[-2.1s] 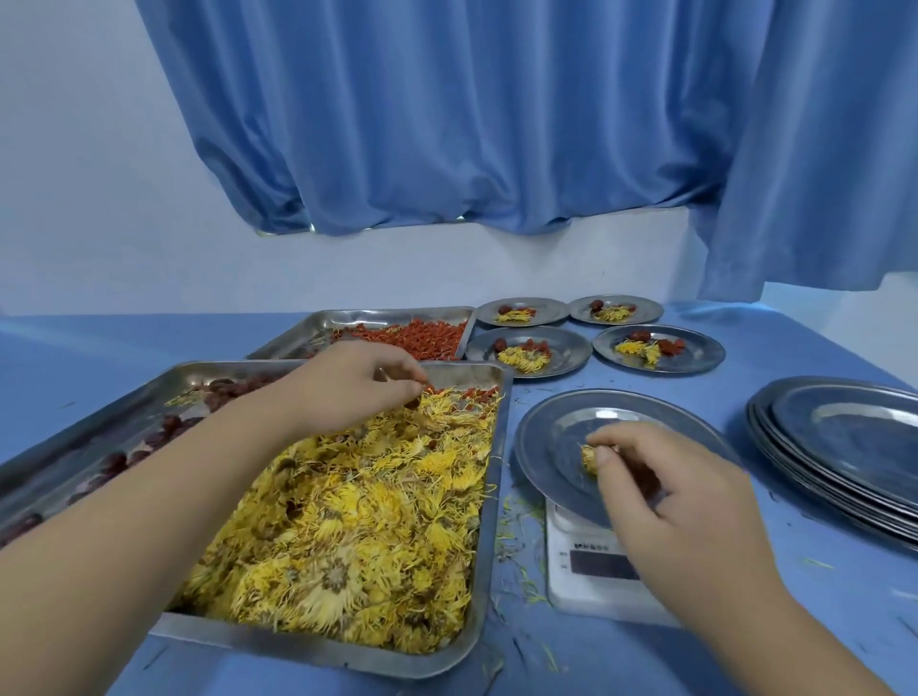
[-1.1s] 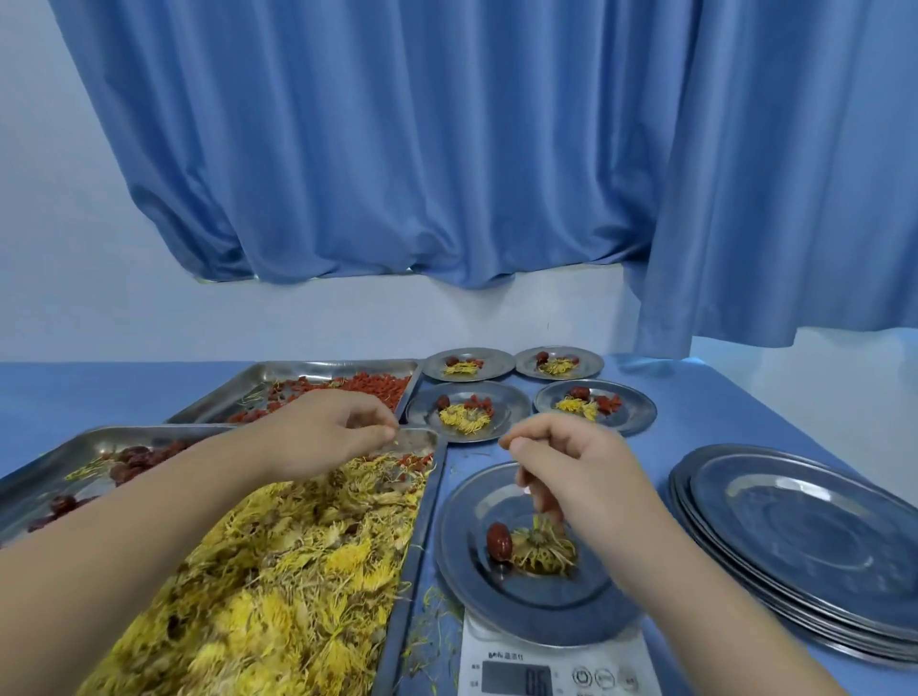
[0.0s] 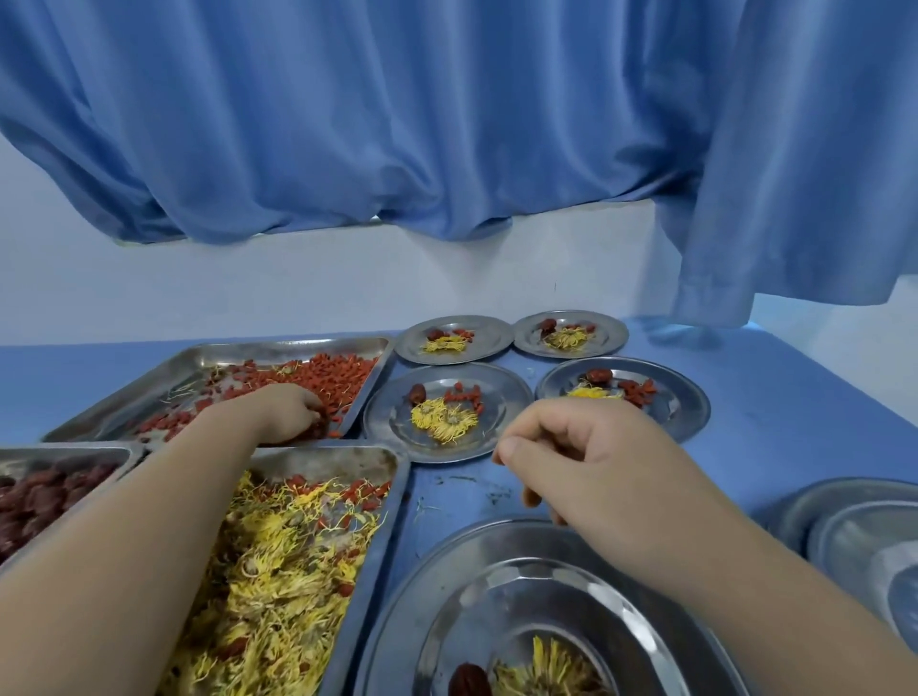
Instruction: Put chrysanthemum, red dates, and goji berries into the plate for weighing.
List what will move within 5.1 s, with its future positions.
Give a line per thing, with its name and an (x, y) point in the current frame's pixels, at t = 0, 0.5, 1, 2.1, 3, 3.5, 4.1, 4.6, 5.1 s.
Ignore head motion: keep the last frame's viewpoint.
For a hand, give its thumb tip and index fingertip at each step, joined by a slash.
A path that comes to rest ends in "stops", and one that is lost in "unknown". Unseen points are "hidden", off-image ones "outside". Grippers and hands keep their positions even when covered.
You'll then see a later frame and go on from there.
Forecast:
pinch of goji berries: hidden hidden hidden hidden hidden hidden (300, 403) (416, 420) (516, 592)
left hand: (310, 410)/(322, 407) (349, 416)/(328, 439) (304, 415)/(313, 417) (300, 439)/(322, 435) (302, 436)/(330, 429) (302, 426)/(315, 423) (306, 403)/(309, 398) (421, 426)/(421, 410) (516, 560)/(552, 538)
right hand: (500, 439)/(504, 481) (495, 450)/(501, 493) (496, 451)/(506, 494) (511, 448)/(523, 489) (495, 456)/(506, 495) (501, 447)/(506, 487) (504, 437)/(506, 478) (535, 395)/(535, 432) (549, 362)/(546, 400)

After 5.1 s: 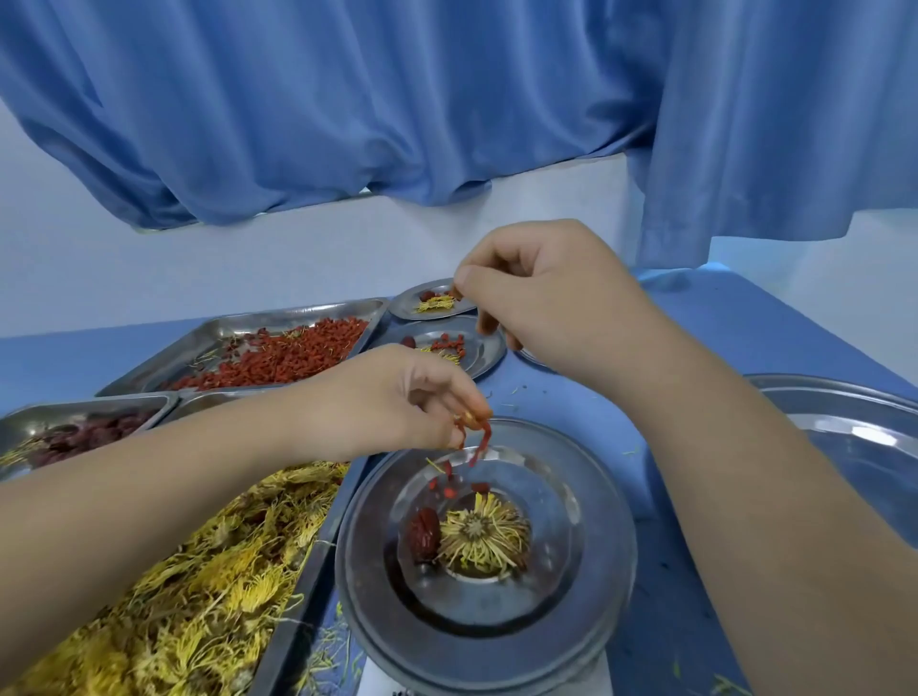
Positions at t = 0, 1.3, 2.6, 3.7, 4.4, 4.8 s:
pinch of goji berries: (462, 462) (464, 482) stops
left hand: (460, 438)/(487, 419) (428, 416)/(447, 405) (324, 324)/(330, 321) (308, 300)/(331, 312) (231, 358)/(286, 359) (263, 443)/(284, 432)
right hand: (463, 275)/(463, 305) (458, 303)/(458, 333) (450, 318)/(451, 346) (440, 309)/(438, 335) (400, 433)/(396, 452) (462, 552)/(481, 511)

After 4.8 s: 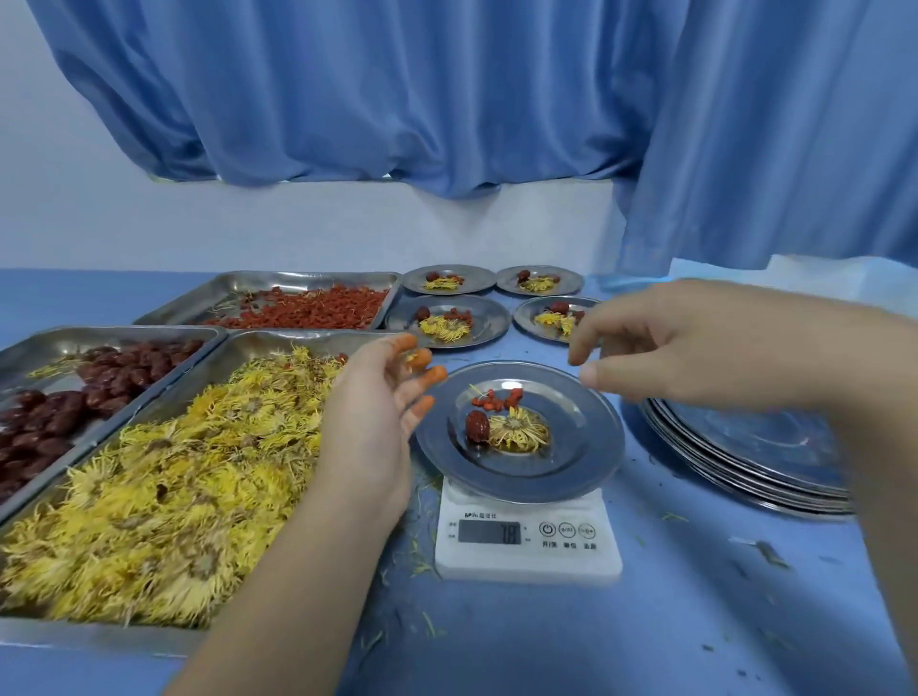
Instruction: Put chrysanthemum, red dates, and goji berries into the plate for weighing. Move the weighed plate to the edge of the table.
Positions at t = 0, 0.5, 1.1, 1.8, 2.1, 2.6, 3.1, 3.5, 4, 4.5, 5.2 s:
round steel plate: (519, 429) (516, 428) (558, 397) (738, 307) (729, 291) (697, 311) (654, 291) (628, 283) (620, 277) (630, 283) (630, 283)
dried red date: (476, 425) (476, 425) (521, 394) (706, 290) (698, 277) (669, 302) (635, 285) (619, 275) (606, 266) hidden hidden
pinch of goji berries: (499, 400) (499, 400) (535, 373) (724, 291) (718, 278) (691, 306) (658, 288) hidden hidden hidden hidden
dried yellow chrysanthemum flower: (518, 429) (518, 429) (562, 397) (737, 309) (727, 294) (693, 313) (655, 294) (631, 285) stops
left hand: (398, 336)/(416, 330) (380, 348)/(423, 354) (430, 329)/(475, 330) (588, 169)/(627, 174) (563, 185)/(610, 180) (535, 215)/(591, 204) (519, 228)/(580, 214) (530, 239)/(592, 232) (541, 234)/(595, 228) (623, 197)/(661, 200) (478, 351)/(518, 343)
right hand: (575, 368)/(567, 366) (609, 438)/(635, 448) (660, 405)/(672, 398) (826, 345)/(849, 338) (811, 321)/(813, 310) (751, 327)/(746, 319) (687, 301)/(688, 296) (650, 286)/(645, 285) (640, 275)/(642, 273) (738, 243)/(727, 244) (799, 487)/(760, 464)

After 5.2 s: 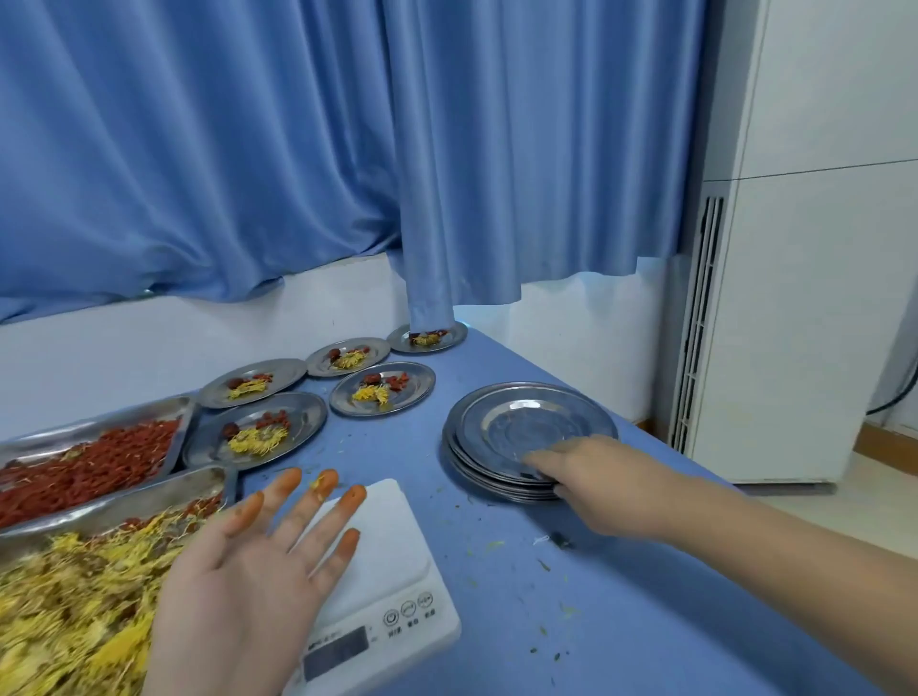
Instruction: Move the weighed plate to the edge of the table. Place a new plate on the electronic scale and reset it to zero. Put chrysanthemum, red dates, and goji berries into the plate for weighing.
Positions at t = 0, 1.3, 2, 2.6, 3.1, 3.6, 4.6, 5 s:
round steel plate: (534, 431) (375, 502) (359, 526) stops
clump of yellow chrysanthemum: hidden hidden hidden hidden hidden hidden (56, 573) (28, 566)
left hand: (266, 488)/(308, 462) (101, 592)/(147, 543) (124, 584)/(169, 554) (155, 575)/(197, 551) (233, 581)/(260, 548) (229, 590)/(262, 560) (78, 590)/(73, 566) (22, 534)/(36, 531)
right hand: (560, 482)/(534, 474) (427, 522)/(432, 537) (431, 673)/(410, 594) (421, 677)/(411, 606) (422, 644)/(423, 615) (355, 616)/(413, 623) (349, 658)/(411, 638) (349, 653)/(416, 632)

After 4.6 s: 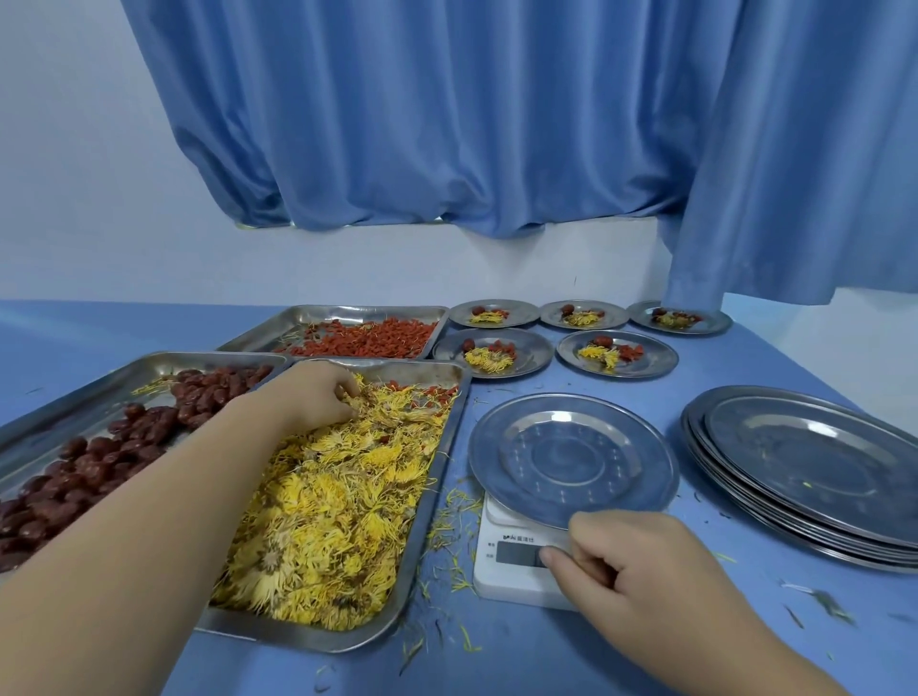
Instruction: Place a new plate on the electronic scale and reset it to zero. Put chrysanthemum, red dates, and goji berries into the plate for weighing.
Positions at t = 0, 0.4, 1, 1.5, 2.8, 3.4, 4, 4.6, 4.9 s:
clump of yellow chrysanthemum: (351, 393) (346, 375) (349, 403) hidden hidden hidden hidden hidden hidden
pair of dried yellow chrysanthemum flowers: hidden hidden hidden hidden hidden hidden hidden (335, 401) (380, 370)
left hand: (360, 410)/(359, 394) (348, 352)/(354, 354) (367, 368)/(357, 400) (388, 393)/(392, 394) (374, 399)/(381, 377) (404, 401)/(370, 419) (394, 447)/(347, 426) (352, 380)/(342, 404) (397, 338)/(385, 375)
right hand: (547, 562)/(622, 581) (548, 558)/(624, 580) (557, 550)/(637, 576) (557, 554)/(632, 576) (558, 552)/(634, 576) (557, 554)/(634, 579) (561, 551)/(639, 578) (563, 549)/(637, 577) (570, 537)/(648, 568)

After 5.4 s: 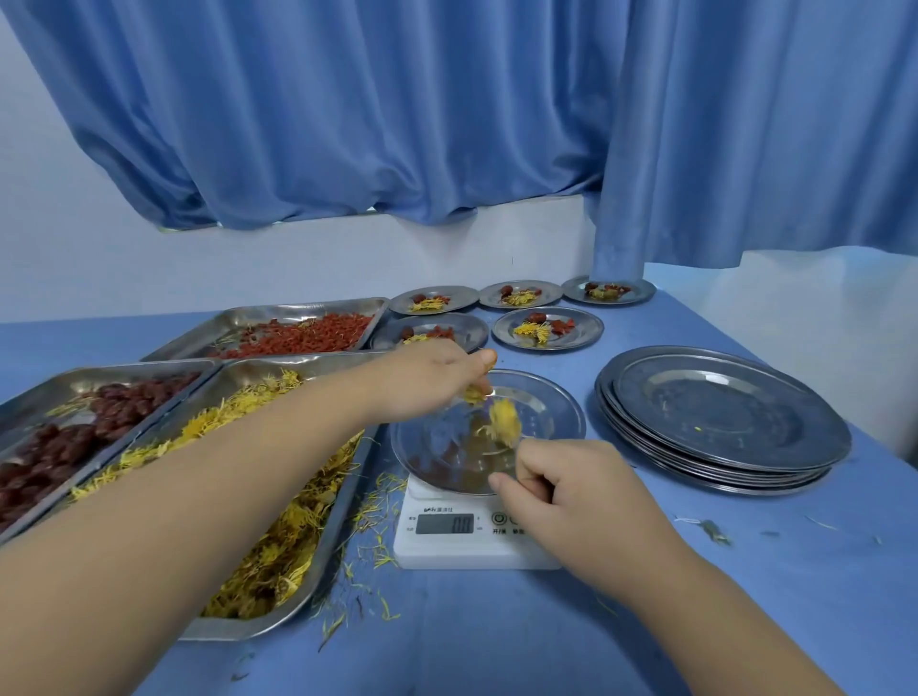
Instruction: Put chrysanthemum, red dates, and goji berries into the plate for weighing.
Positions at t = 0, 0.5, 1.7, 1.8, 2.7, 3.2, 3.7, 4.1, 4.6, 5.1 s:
pair of dried yellow chrysanthemum flowers: (488, 406) (457, 417) stops
dried red date: hidden hidden hidden hidden (332, 404) (515, 452) stops
left hand: (494, 348)/(491, 387) (443, 348)/(458, 368) (80, 442)/(143, 417) (77, 451)/(147, 426) (321, 407)/(347, 387) (438, 401)/(453, 381) (289, 311)/(298, 308) (336, 341)/(344, 332) (340, 345)/(354, 362) (336, 346)/(348, 356)
right hand: (493, 477)/(555, 497) (483, 482)/(549, 506) (329, 520)/(346, 535) (337, 523)/(354, 541) (476, 408)/(465, 425) (497, 392)/(498, 417) (449, 313)/(454, 333) (458, 320)/(467, 343) stops

